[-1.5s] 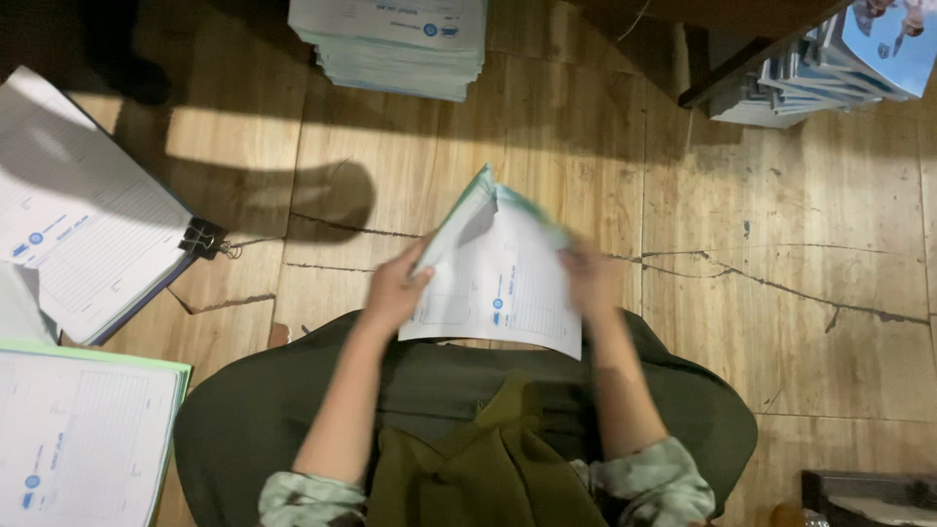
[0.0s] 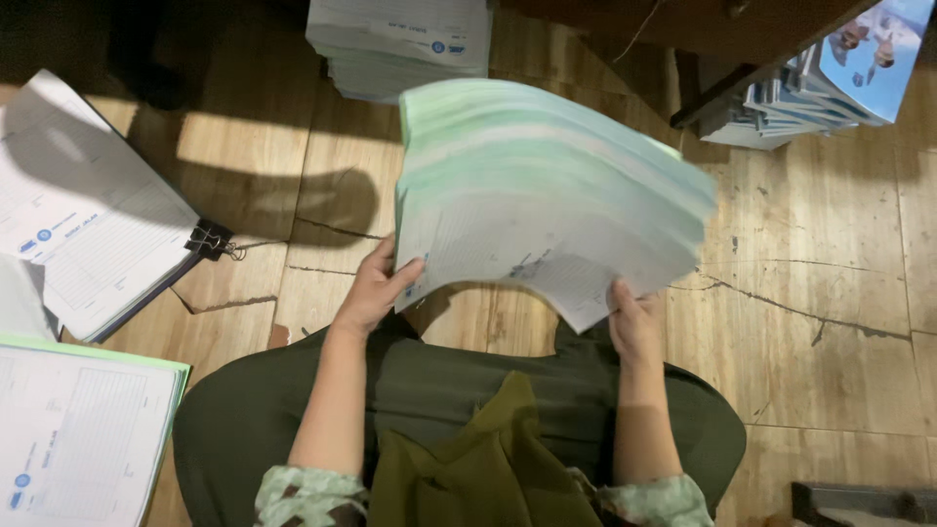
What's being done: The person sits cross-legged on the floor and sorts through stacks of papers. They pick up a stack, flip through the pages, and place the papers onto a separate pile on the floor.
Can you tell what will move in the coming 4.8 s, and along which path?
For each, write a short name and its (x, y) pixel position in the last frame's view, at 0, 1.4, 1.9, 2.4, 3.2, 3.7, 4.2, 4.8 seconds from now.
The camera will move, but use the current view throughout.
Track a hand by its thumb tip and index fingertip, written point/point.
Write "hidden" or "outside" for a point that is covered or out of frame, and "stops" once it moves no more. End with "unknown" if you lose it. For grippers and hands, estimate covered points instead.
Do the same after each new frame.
stack of printed forms with green and blue edges: (539, 212) (508, 249) (545, 206) (515, 250) (511, 245) (537, 212) (520, 244) (531, 260)
left hand: (422, 263)/(417, 227) (449, 282)/(427, 251) (434, 269)/(427, 246) (434, 241)/(408, 211) (452, 289)/(445, 234) (442, 259)/(440, 246) (434, 236)/(411, 201) (457, 257)/(433, 241)
right hand: (612, 276)/(620, 254) (549, 289)/(572, 282) (608, 283)/(614, 265) (589, 260)/(602, 261) (534, 295)/(568, 255) (597, 276)/(607, 255) (603, 266)/(630, 234) (599, 287)/(612, 277)

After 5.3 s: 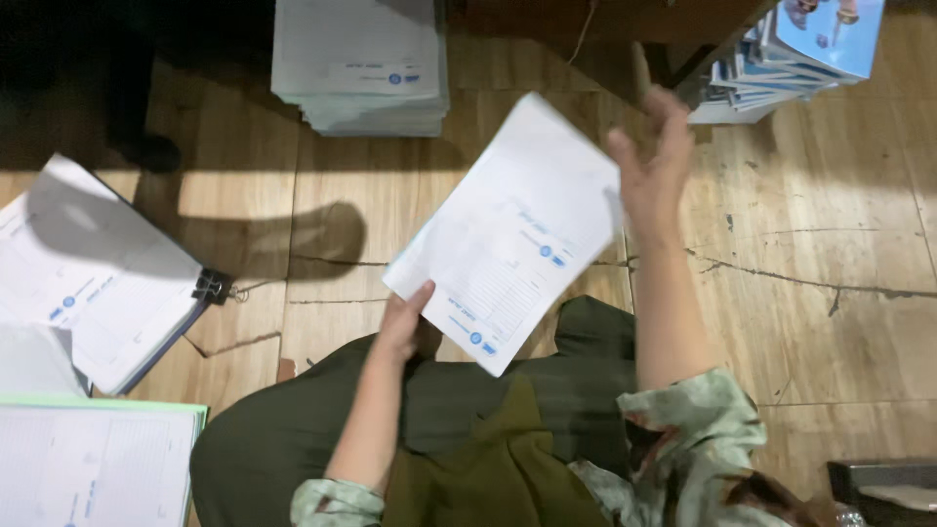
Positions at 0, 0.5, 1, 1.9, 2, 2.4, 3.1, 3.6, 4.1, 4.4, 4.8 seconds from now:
stack of printed forms with green and blue edges: (505, 231) (500, 257) (506, 265) (527, 240) (508, 245) (504, 246) (548, 250) (505, 243) (559, 230) (542, 245) (545, 273)
left hand: (433, 285)/(428, 269) (475, 316)/(465, 323) (460, 281)/(450, 271) (475, 265)/(461, 228) (473, 282)/(464, 244) (466, 280)/(468, 279) (474, 262)/(471, 230) (472, 282)/(461, 266) (475, 275)/(444, 226) (470, 249)/(436, 199) (492, 279)/(472, 245)
right hand: (616, 132)/(651, 90) (543, 290)/(556, 296) (537, 293)/(561, 287) (555, 264)/(561, 275) (527, 279)/(547, 257) (533, 281)/(535, 279) (586, 264)/(569, 277) (528, 284)/(535, 272) (598, 286)/(595, 294) (593, 255)/(618, 244) (574, 283)/(594, 266)

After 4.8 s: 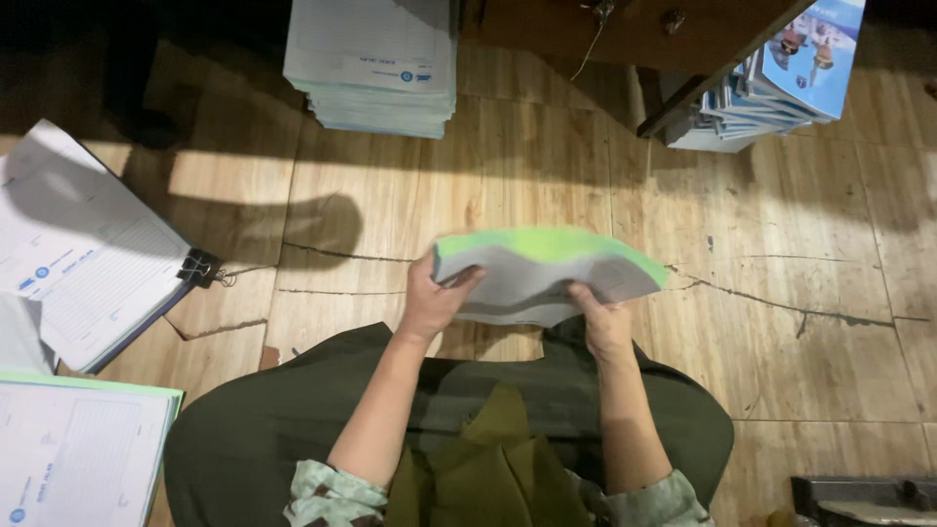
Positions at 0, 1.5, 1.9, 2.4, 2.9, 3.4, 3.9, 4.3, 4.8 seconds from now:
stack of printed forms with green and blue edges: (542, 275) (541, 300) (519, 274) (493, 280) (496, 288) (488, 250) (486, 260) (492, 286) (538, 237)
left hand: (492, 276)/(475, 241) (468, 315)/(451, 292) (415, 272)/(398, 253) (419, 285)/(397, 265) (426, 297)/(403, 275) (434, 277)/(426, 278) (464, 306)/(461, 319) (433, 279)/(433, 289) (460, 287)/(446, 257)
right hand: (568, 287)/(586, 273) (560, 293)/(547, 275) (629, 280)/(641, 258) (565, 300)/(595, 277) (547, 306)/(576, 284) (595, 204)/(598, 192) (526, 284)/(509, 297) (527, 321)/(532, 306) (559, 294)/(569, 280)

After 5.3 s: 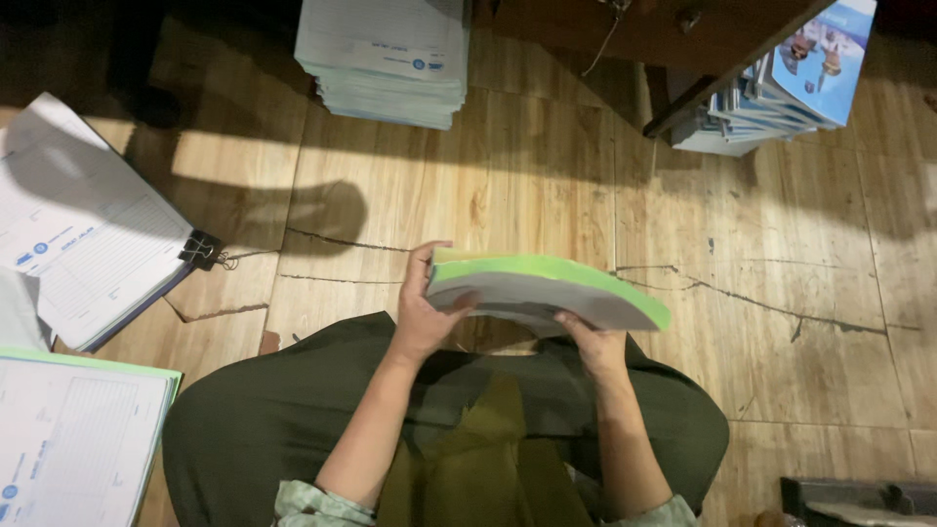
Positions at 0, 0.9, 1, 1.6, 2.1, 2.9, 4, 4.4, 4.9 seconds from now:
stack of printed forms with green and blue edges: (539, 293) (540, 288) (541, 288) (544, 286) (545, 287) (484, 266) (323, 92) outside (373, 21)
left hand: (486, 301)/(449, 248) (481, 312)/(464, 287) (483, 310)/(466, 288) (476, 311)/(460, 295) (475, 315)/(456, 295) (462, 307)/(447, 306) (277, 238)/(285, 232) (291, 236)/(298, 230) (248, 253)/(258, 262)
right hand: (556, 315)/(572, 295) (530, 317)/(547, 296) (527, 318)/(542, 301) (522, 320)/(540, 294) (522, 321)/(537, 301) (531, 321)/(542, 317) (495, 170)/(487, 163) (452, 28)/(446, 29) (455, 162)/(451, 172)

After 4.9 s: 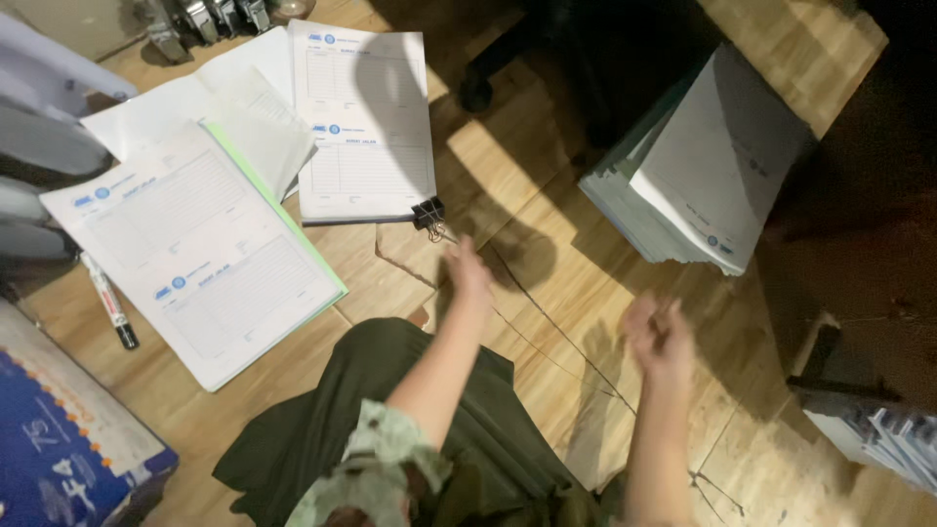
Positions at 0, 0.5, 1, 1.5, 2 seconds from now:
stack of printed forms with dark purple edge: (363, 124) (358, 110) (397, 171) (573, 332) (609, 330)
black binder clip: (429, 215) (426, 188) (465, 227) (615, 440) (690, 489)
left hand: (462, 235)/(451, 242) (383, 175)/(387, 214) (433, 219)/(398, 230) (595, 420)/(571, 409) (592, 405)/(560, 384)
right hand: (675, 300)/(662, 303) (637, 490)/(634, 479) (565, 341)/(540, 335) (623, 436)/(595, 462) (687, 491)/(676, 515)

